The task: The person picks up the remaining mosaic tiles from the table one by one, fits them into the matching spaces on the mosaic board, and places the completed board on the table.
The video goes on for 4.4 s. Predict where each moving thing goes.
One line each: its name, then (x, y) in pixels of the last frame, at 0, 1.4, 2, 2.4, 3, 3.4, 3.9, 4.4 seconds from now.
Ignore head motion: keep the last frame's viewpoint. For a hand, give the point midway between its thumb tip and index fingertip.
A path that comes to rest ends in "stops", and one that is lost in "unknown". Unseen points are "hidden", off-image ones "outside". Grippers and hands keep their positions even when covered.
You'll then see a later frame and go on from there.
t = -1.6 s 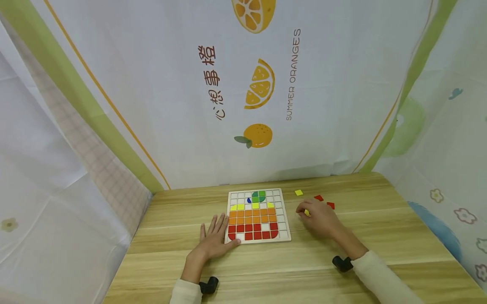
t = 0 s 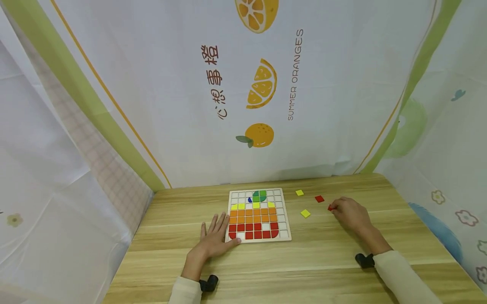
red square tile: (332, 207) (304, 210) (285, 214) (270, 222) (266, 226) stops
right hand: (328, 212) (303, 216) (283, 220) (268, 226) (263, 231) (263, 231) (266, 228) (285, 215)

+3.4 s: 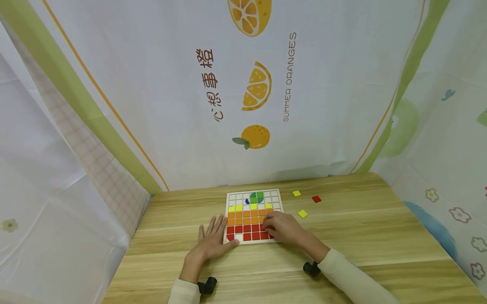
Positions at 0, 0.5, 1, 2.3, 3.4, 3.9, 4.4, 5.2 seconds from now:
red square tile: (317, 199) (317, 199) (317, 199) (316, 199) (313, 201) (305, 202) (290, 205) (261, 218)
right hand: (261, 232) (264, 229) (282, 216) (313, 201) (311, 204) (301, 207) (287, 211) (258, 223)

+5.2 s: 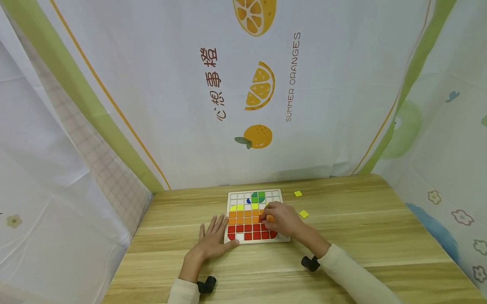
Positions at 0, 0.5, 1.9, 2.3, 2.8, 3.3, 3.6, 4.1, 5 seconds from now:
red square tile: (263, 218) (248, 230) (240, 236) stops
right hand: (260, 223) (244, 235) (239, 242) (249, 230) (271, 212) (288, 199) (296, 194) (298, 199) (294, 201)

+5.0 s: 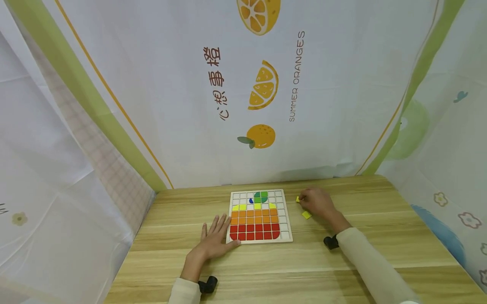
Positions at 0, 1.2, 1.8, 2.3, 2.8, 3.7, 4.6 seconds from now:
yellow square tile: (298, 199) (269, 201) (256, 203) (250, 206) stops
right hand: (297, 202) (267, 205) (253, 206) (247, 210) (247, 211) (264, 209) (296, 211)

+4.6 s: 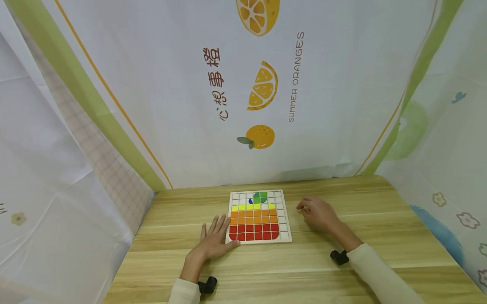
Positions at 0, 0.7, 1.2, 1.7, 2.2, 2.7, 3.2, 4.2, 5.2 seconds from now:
yellow square tile: hidden (307, 215) (307, 215) (305, 214) (297, 210) (286, 208) (277, 206) (265, 205) (265, 206)
right hand: (296, 211) (306, 216) (306, 218) (305, 216) (296, 213) (285, 210) (275, 208) (261, 209) (273, 204)

